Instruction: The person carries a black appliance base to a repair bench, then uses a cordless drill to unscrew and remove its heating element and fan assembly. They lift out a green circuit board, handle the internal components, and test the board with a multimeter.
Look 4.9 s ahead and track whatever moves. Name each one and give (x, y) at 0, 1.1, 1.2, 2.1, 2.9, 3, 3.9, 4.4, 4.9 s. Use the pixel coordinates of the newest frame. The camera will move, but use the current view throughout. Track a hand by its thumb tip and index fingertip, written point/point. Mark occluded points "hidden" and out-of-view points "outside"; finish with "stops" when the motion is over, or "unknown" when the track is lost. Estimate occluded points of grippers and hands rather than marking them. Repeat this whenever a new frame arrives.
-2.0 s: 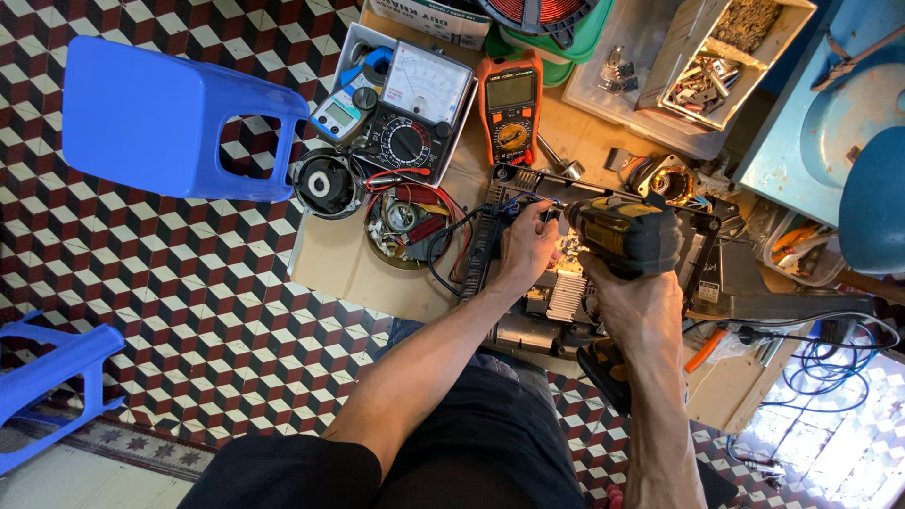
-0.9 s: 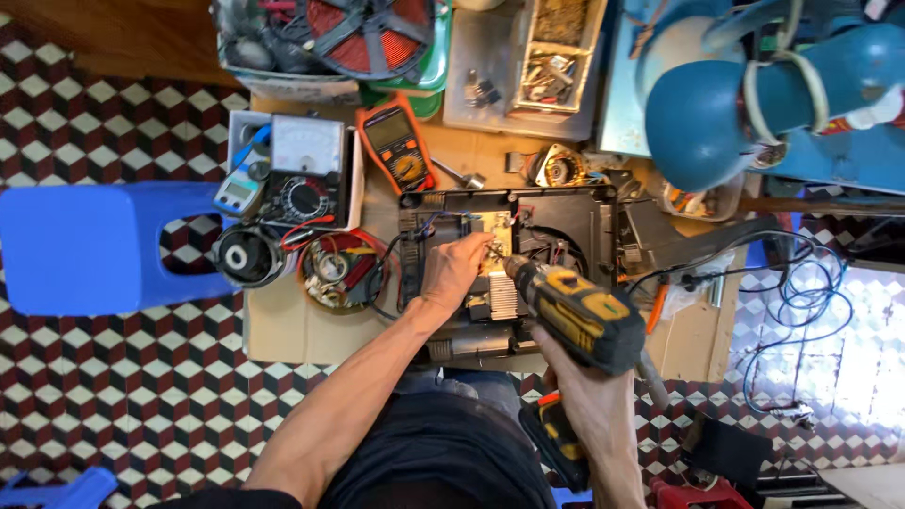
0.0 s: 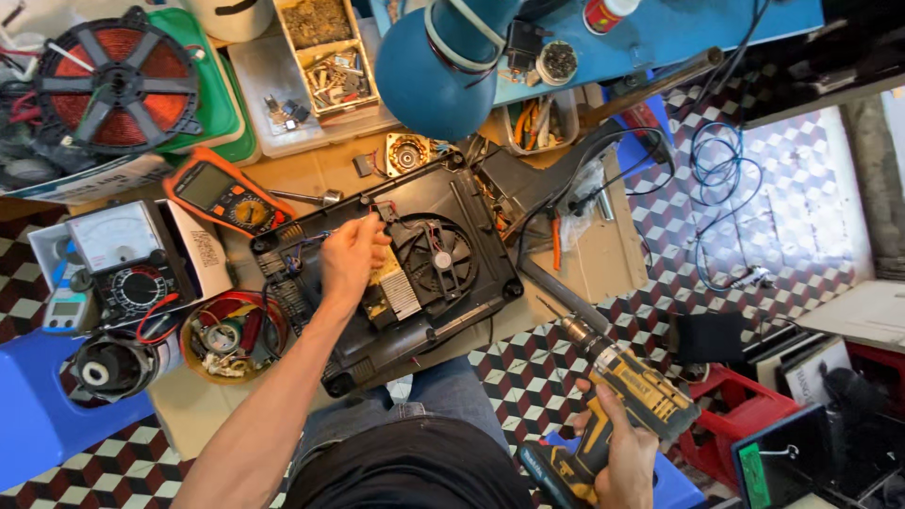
yellow and black cordless drill: (636, 396) (561, 211) (563, 212) (576, 220) stops
green circuit board with heatsink: (387, 280) (387, 280) (387, 280) (347, 259) (339, 266) (314, 259) (287, 297) (324, 267) (347, 272)
left hand: (373, 220)/(383, 228) (322, 348)/(319, 340) (325, 329)/(318, 321) (359, 284)/(363, 284) (371, 308)/(376, 304) (358, 296)/(362, 286) (336, 309)/(342, 291) (323, 303)/(326, 290) (349, 303)/(347, 275)
right hand: (600, 389)/(606, 375) (548, 221)/(540, 213) (547, 222)/(543, 215) (477, 250)/(478, 240) (399, 276)/(399, 262) (390, 282)/(394, 259) (353, 352)/(370, 286) (402, 270)/(370, 284) (421, 270)/(382, 288)

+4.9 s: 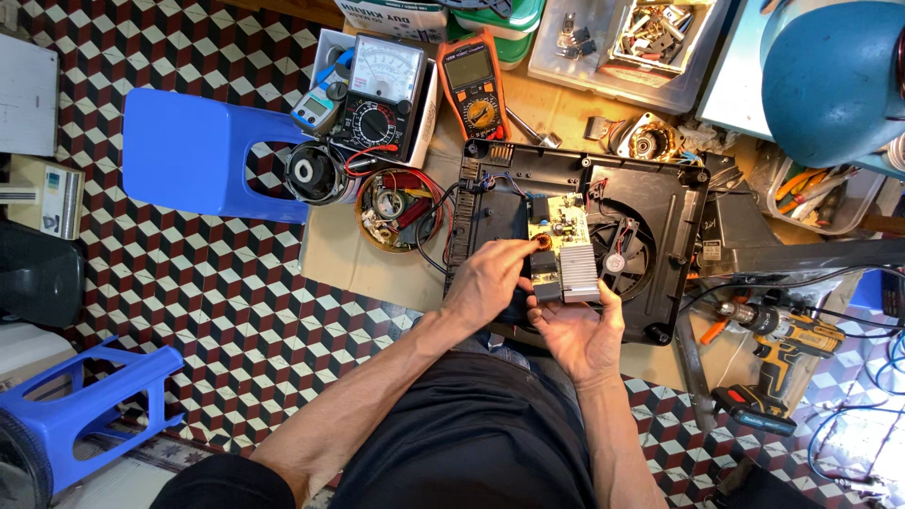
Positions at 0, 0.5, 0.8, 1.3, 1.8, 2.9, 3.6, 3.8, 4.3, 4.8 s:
green circuit board with heatsink: (563, 247) (565, 250) (566, 249) (562, 247) (573, 234) (560, 245) (570, 245) (572, 242) (580, 247) (584, 240)
left hand: (516, 266)/(531, 239) (531, 295)/(556, 264) (545, 293)/(568, 256) (517, 284)/(539, 258) (483, 192)/(488, 173) (508, 223)/(509, 213) (519, 222)/(512, 226) (524, 217)/(512, 227) (521, 221)/(510, 231) (512, 238)/(509, 250)
right hand: (603, 281)/(548, 270) (606, 289)/(557, 277) (604, 293)/(559, 279) (601, 290)/(552, 279) (615, 277)/(574, 267) (596, 300)/(621, 240) (612, 284)/(653, 263) (623, 281)/(655, 261) (623, 286)/(644, 269) (629, 254)/(652, 233)

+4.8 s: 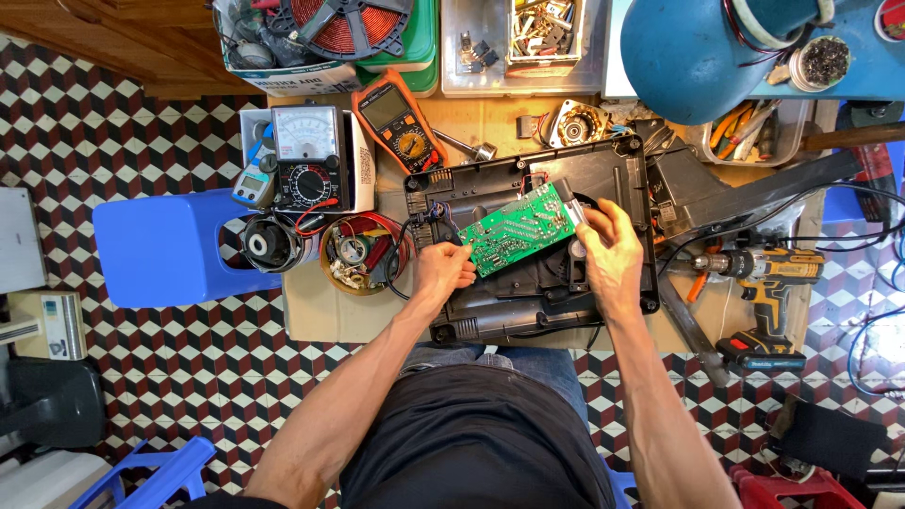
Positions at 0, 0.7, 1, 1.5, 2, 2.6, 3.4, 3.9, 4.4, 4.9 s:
green circuit board with heatsink: (519, 229) (548, 257) stops
orange digital multimeter: (397, 126) (397, 126) (397, 126) (397, 126) (397, 126) (397, 126) (397, 118) (414, 122) (379, 123) (419, 92)
red and black test leads: hidden hidden hidden hidden hidden hidden hidden hidden (433, 172) (464, 127)
left hand: (473, 242)/(474, 255) (473, 269)/(480, 256) (520, 240)/(542, 254) (500, 209)/(533, 197) (511, 267)/(505, 237) (383, 147)/(363, 136) (428, 127)/(420, 117) (438, 143)/(408, 118) (403, 144)/(357, 110) (387, 55)/(366, 32)
right hand: (583, 228)/(600, 202) (600, 284)/(603, 267) (575, 295)/(577, 270) (647, 228)/(658, 211) (662, 235)/(667, 200) (621, 277)/(622, 257) (591, 393)/(600, 382) (570, 393)/(581, 380) (554, 391)/(566, 371) (556, 395)/(565, 375)

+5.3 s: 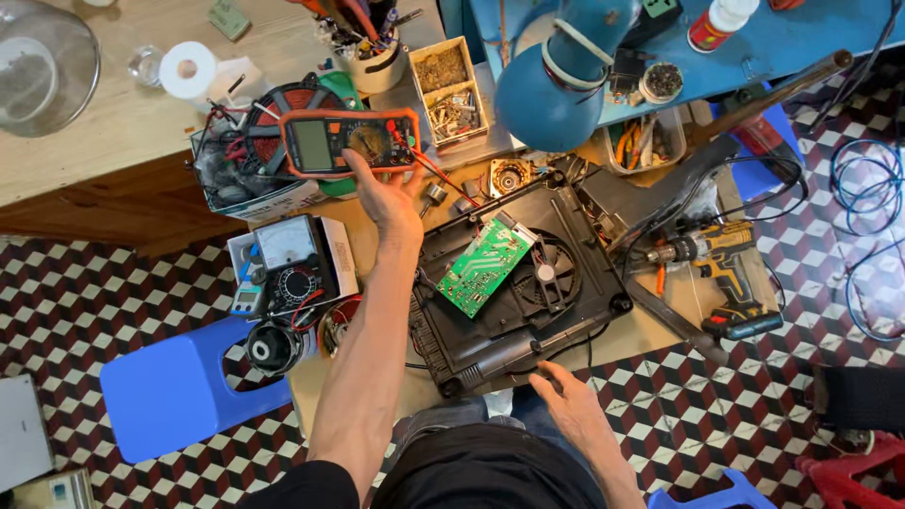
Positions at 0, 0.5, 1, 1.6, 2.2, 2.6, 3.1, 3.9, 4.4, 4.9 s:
orange digital multimeter: (351, 143) (359, 169) (358, 164) (333, 138) (325, 131) (336, 144) (326, 181) (356, 203) (327, 248) (316, 228)
black appliance base with fan: (509, 286) (509, 286) (484, 295) (489, 295) (479, 324) (476, 307) stops
red and black test leads: (441, 178) (435, 213) (436, 218) (451, 199) (467, 198) (462, 206) (467, 211) (462, 251) (474, 256) (465, 250)
blue solder spool: hidden hidden hidden hidden hidden hidden hidden hidden (609, 188) (687, 85)
left hand: (339, 153)/(357, 144) (342, 171)/(376, 156) (337, 176)/(375, 166) (313, 155)/(358, 144) (301, 145)/(341, 128) (310, 158)/(350, 141) (301, 190)/(334, 166) (336, 224)/(381, 208) (307, 261)/(350, 248) (298, 243)/(333, 225)
right hand: (535, 382)/(542, 367) (572, 290)/(578, 285) (545, 240)/(551, 240) (561, 242)/(569, 242) (545, 273)/(555, 275) (495, 215)/(495, 193) (534, 216)/(531, 210) (477, 230)/(501, 233) (609, 189)/(607, 187) (664, 106)/(717, 88)

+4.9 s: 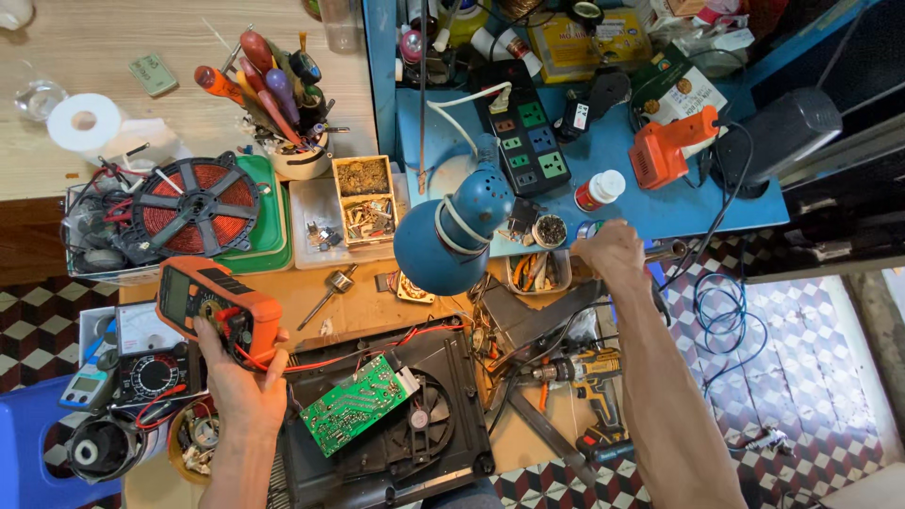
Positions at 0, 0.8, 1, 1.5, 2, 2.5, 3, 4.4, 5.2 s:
orange digital multimeter: (219, 311) (207, 328) (208, 325) (205, 320) (236, 307) (229, 313) (225, 312) (307, 349) (302, 308)
blue solder spool: (590, 232) (598, 155) stops
small white cup of dark scraps: (549, 230) (543, 230) (539, 227) (570, 184) stops
small black power adapter: (522, 218) (522, 218) (522, 218) (522, 218) (508, 213) (505, 187) (500, 171) hidden hidden
left hand: (194, 323)/(241, 306) (172, 344)/(225, 325) (176, 339)/(226, 322) (167, 336)/(216, 315) (197, 319)/(244, 298) (190, 326)/(236, 303) (189, 324)/(236, 301) (295, 361)/(337, 353) (281, 324)/(334, 313)
right hand: (572, 240)/(613, 234) (534, 238)/(566, 211) (524, 241)/(551, 216) (545, 241)/(556, 230) (496, 239)/(517, 226) (502, 212)/(516, 198) (531, 218)/(532, 209) (404, 235)/(402, 228) (427, 335)/(425, 320)

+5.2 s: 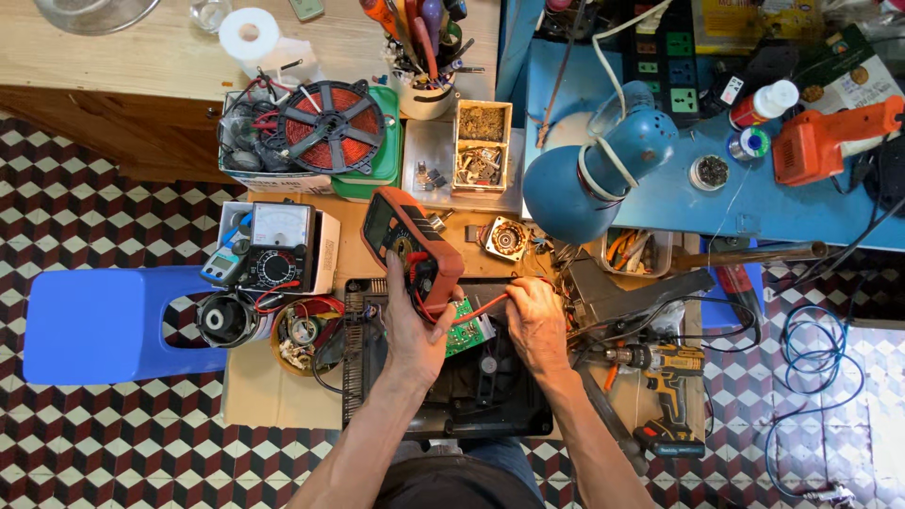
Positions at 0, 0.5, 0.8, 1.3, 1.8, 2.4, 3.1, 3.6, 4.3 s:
orange digital multimeter: (412, 249) (414, 247) (448, 257) (431, 239) (403, 232) (384, 235) (364, 235) (364, 246) (364, 246)
red and black test leads: (481, 310) (515, 292) (547, 302) (549, 304) (484, 257) (447, 250) (407, 269) stops
left hand: (388, 260)/(436, 260) (403, 252)/(446, 251) (427, 255)/(467, 252) (387, 237)/(431, 228) (399, 234)/(425, 235) (392, 234)/(388, 231) (352, 224)/(341, 231) (333, 292)/(342, 286) (486, 337)/(525, 340)
right hand: (510, 303)/(510, 288) (570, 282)/(571, 273) (605, 286)/(608, 278) (602, 289)/(605, 274) (570, 361)/(567, 352) (538, 378)/(538, 371) (555, 364)/(558, 371) (543, 346)/(542, 351) (504, 377)/(519, 338)

